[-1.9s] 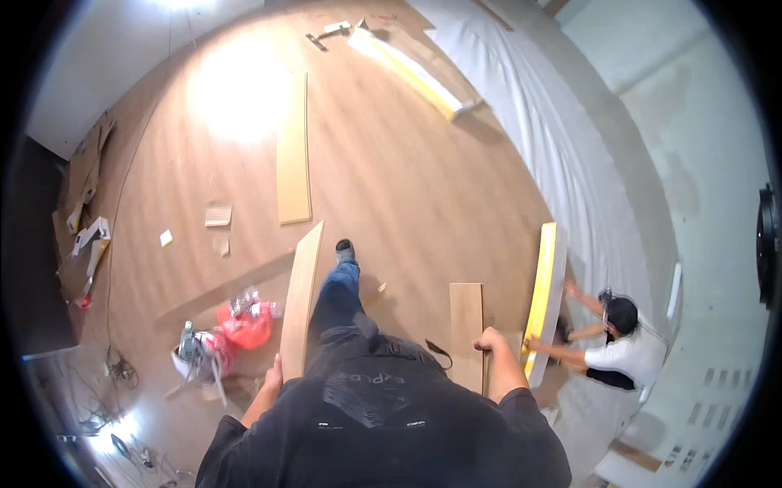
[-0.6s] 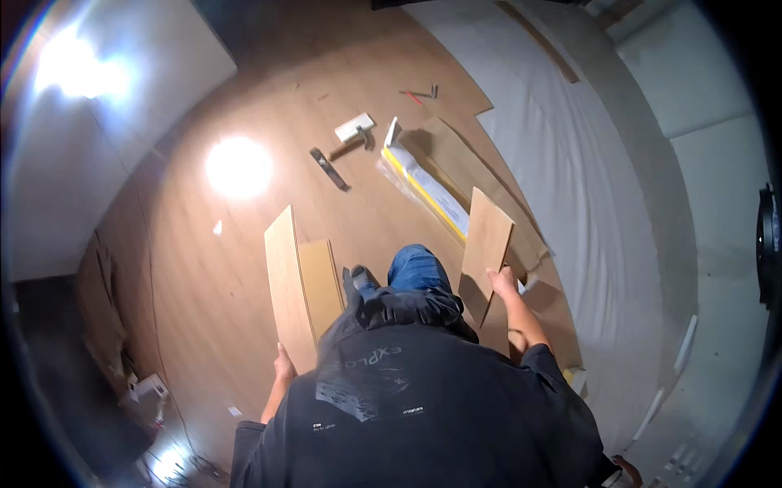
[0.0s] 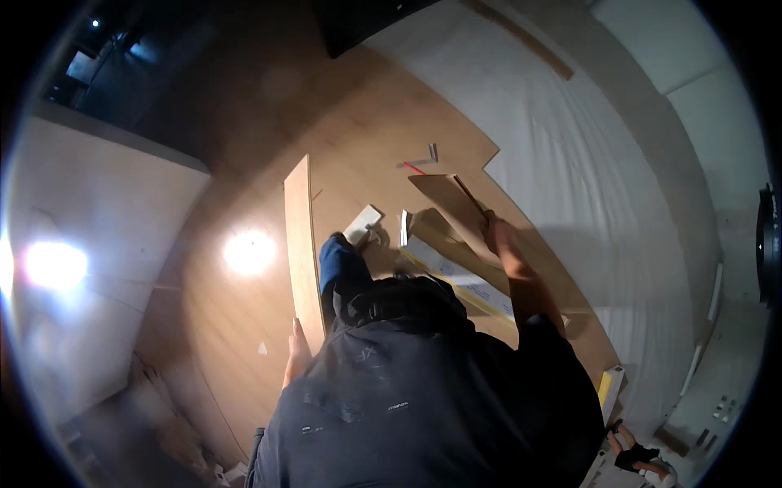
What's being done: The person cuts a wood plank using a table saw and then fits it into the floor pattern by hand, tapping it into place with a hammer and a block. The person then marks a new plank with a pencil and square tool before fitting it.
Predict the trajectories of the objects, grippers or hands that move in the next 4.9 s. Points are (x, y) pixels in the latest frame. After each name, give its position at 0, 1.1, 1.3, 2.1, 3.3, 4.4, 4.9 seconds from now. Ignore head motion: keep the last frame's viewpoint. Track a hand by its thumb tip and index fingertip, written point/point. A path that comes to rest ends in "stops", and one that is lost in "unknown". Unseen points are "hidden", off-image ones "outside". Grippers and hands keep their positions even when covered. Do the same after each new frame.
long wood floor plank: (302, 259) (417, 45) (435, 64) (421, 71) (430, 77) (430, 77) (428, 87)
short wood floor plank: (459, 213) (428, 161) (428, 167) hidden hidden hidden hidden
left hand: (293, 326)/(305, 328) (396, 31)/(385, 34) (425, 47)/(415, 47) (453, 65)/(445, 66) (432, 51)/(424, 49) (431, 47)/(421, 48) (430, 49)/(425, 54)
right hand: (482, 224)/(487, 215) (425, 192)/(428, 196) (419, 203)/(423, 206) (471, 80)/(476, 74) (455, 68)/(464, 77) (453, 67)/(460, 76) (461, 86)/(472, 89)

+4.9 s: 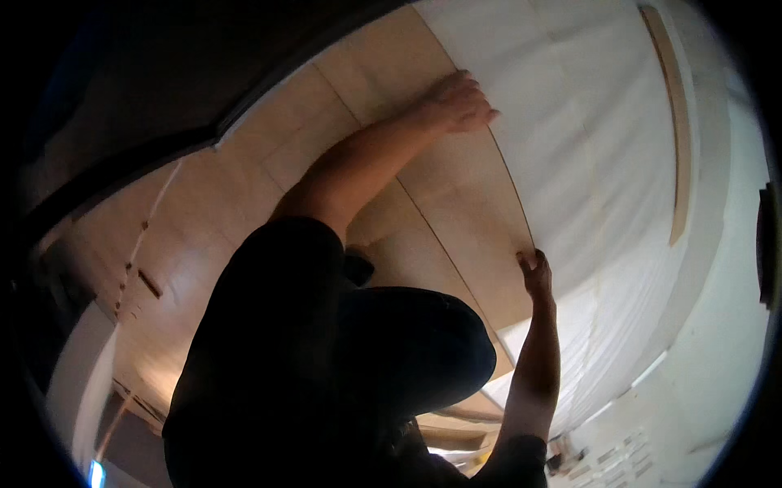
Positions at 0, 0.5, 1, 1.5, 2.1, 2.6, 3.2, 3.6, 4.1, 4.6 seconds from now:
long wood floor plank: (446, 183) (476, 212) (492, 245) (480, 244) (494, 226) stops
claw hammer: hidden hidden hidden hidden (343, 433) (333, 423) (308, 410) (327, 439) (516, 414) (497, 289)
white tapping block: hidden hidden hidden hidden (353, 440) (353, 440) (344, 438) (359, 461) (532, 380) (503, 236)
left hand: (494, 116)/(472, 114) (457, 78)/(446, 61) (432, 148)/(490, 113) (424, 174)/(478, 134) (415, 142)/(465, 128) (370, 319)/(453, 262) (421, 368)/(473, 314) (427, 258)/(443, 219) (525, 335)/(530, 303) (529, 189)/(521, 178)
right hand: (519, 255)/(536, 249) (521, 238)/(539, 242) (523, 241)/(540, 241) (511, 318)/(532, 321) (320, 416)/(319, 414) (335, 416)/(336, 418) (305, 403)/(312, 406) (328, 432)/(326, 434) (502, 403)/(513, 399) (489, 279)/(501, 269)

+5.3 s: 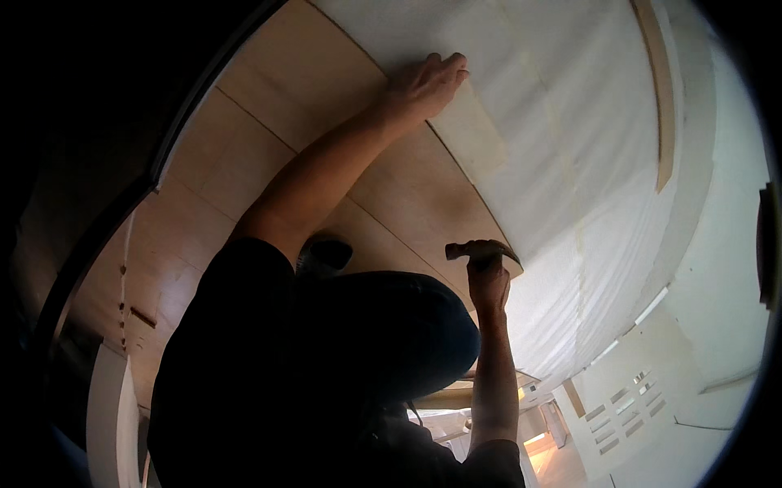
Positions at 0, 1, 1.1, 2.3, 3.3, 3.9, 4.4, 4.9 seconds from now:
claw hammer: (484, 259) (541, 239) (542, 237) hidden hidden hidden hidden (556, 194)
white tapping block: (464, 128) (449, 177) (449, 173) (457, 187) (483, 213) (507, 254) (499, 244) (472, 200)
left hand: (469, 76)/(456, 71) (459, 148)/(466, 125) (458, 145)/(465, 122) (432, 117)/(437, 90) (458, 163)/(464, 127) (482, 211)/(499, 179) (472, 209)/(489, 177) (427, 181)/(472, 152)
right hand: (478, 257)/(484, 249) (529, 244)/(537, 258) (530, 242)/(538, 256) (559, 176)/(566, 173) (562, 197)/(564, 192) (576, 237)/(575, 230) (554, 241)/(553, 230) (557, 216)/(564, 208)

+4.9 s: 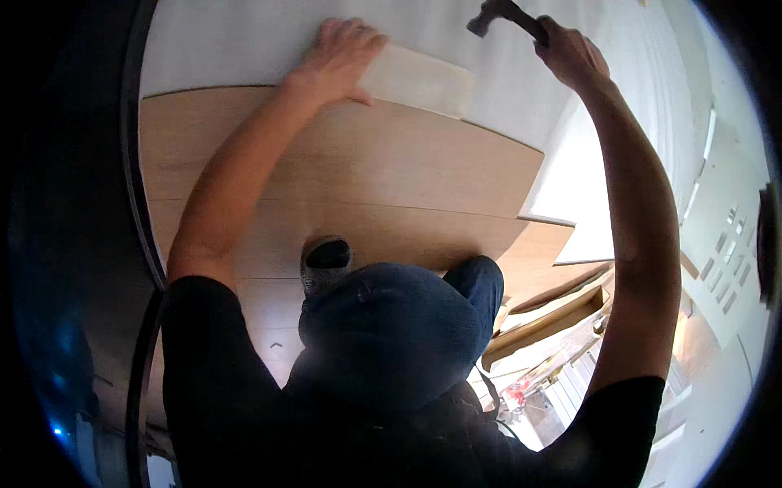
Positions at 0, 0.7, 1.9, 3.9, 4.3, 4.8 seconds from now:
short wood floor plank: hidden hidden (484, 353) (505, 368) stops
claw hammer: (519, 20) (476, 45) (519, 285) stops
white tapping block: (409, 79) (387, 75) (421, 167) stops
long cardboard flooring box: hidden hidden (523, 351) (540, 302) (548, 320) (530, 323)
long wood floor plank: hidden hidden hidden (544, 299) (544, 299) (529, 310)
left hand: (370, 99)/(389, 39) (362, 72)/(360, 32) (208, 174)/(199, 164) (570, 282)/(577, 262) (527, 337)/(520, 323) (515, 325)/(511, 324)
right hand: (540, 41)/(542, 30) (489, 76)/(494, 63) (463, 313)/(479, 317) (474, 337)/(471, 332) (514, 340)/(515, 339) (525, 346)/(517, 338)

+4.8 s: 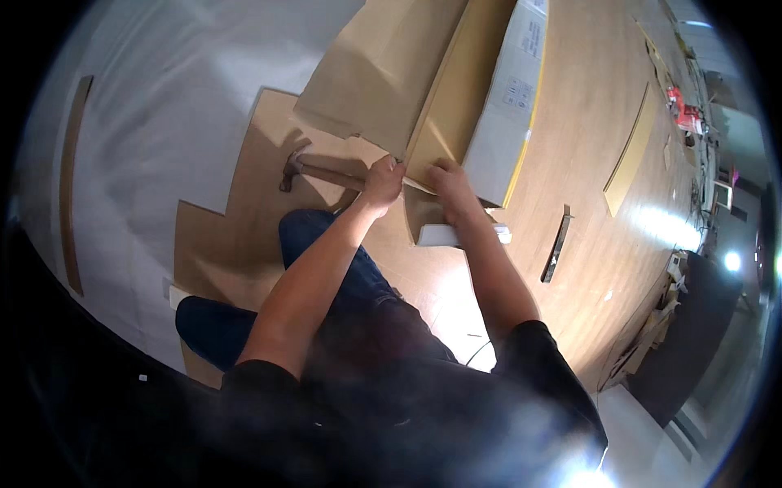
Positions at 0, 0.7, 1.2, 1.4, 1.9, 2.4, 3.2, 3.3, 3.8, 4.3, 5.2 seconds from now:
white tapping block: (178, 296) (178, 296) (178, 296) (178, 296) (178, 296) (178, 296) (192, 311) (192, 307) (234, 337) (319, 388) (319, 388)
long cardboard flooring box: (477, 98) (426, 105) (505, 28) stops
long wood floor plank: (462, 91) (464, 113) (557, 116) (518, 107) (504, 26) (211, 40) (189, 12) (168, 21) (220, 30) (196, 264) (327, 290)
left hand: (400, 167)/(402, 171) (367, 201)/(378, 187) (433, 243)/(427, 204) (489, 267)/(522, 235) (461, 174)/(448, 168) (81, 308)/(97, 295) (199, 298)/(195, 312) (198, 295)/(193, 309) (250, 336)/(239, 350) (308, 375)/(314, 361) (477, 327)/(483, 318)
right hand: (431, 165)/(436, 161) (477, 183)/(465, 183) (597, 200)/(580, 201) (567, 199)/(548, 190) (494, 48)/(468, 47) (312, 7)/(285, 20) unknown

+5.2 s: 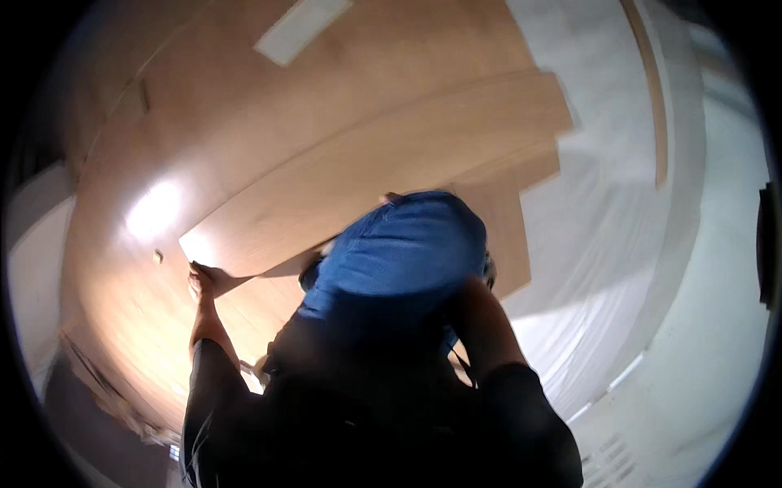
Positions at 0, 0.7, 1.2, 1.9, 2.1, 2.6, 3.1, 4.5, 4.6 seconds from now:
long wood floor plank: (385, 159) (326, 159) (366, 142) (366, 142) (333, 161) (333, 162) (327, 161) (335, 162) (338, 162)
red pencil: hidden hidden hidden (429, 140) (514, 128) (497, 116) (498, 120) stops
left hand: (195, 260)/(198, 265) (205, 283)/(197, 280) (221, 189)/(219, 186) (319, 174)/(315, 164) (244, 223)/(222, 219) (243, 220)/(219, 218) (231, 222)/(215, 217) stops
right hand: (457, 192)/(456, 191) (506, 218)/(501, 218) (452, 163)/(447, 150) (424, 149)/(425, 144) (504, 129)/(504, 129) (492, 122)/(496, 122) (492, 127)/(497, 127) (495, 129)/(498, 131) (499, 131)/(501, 131)

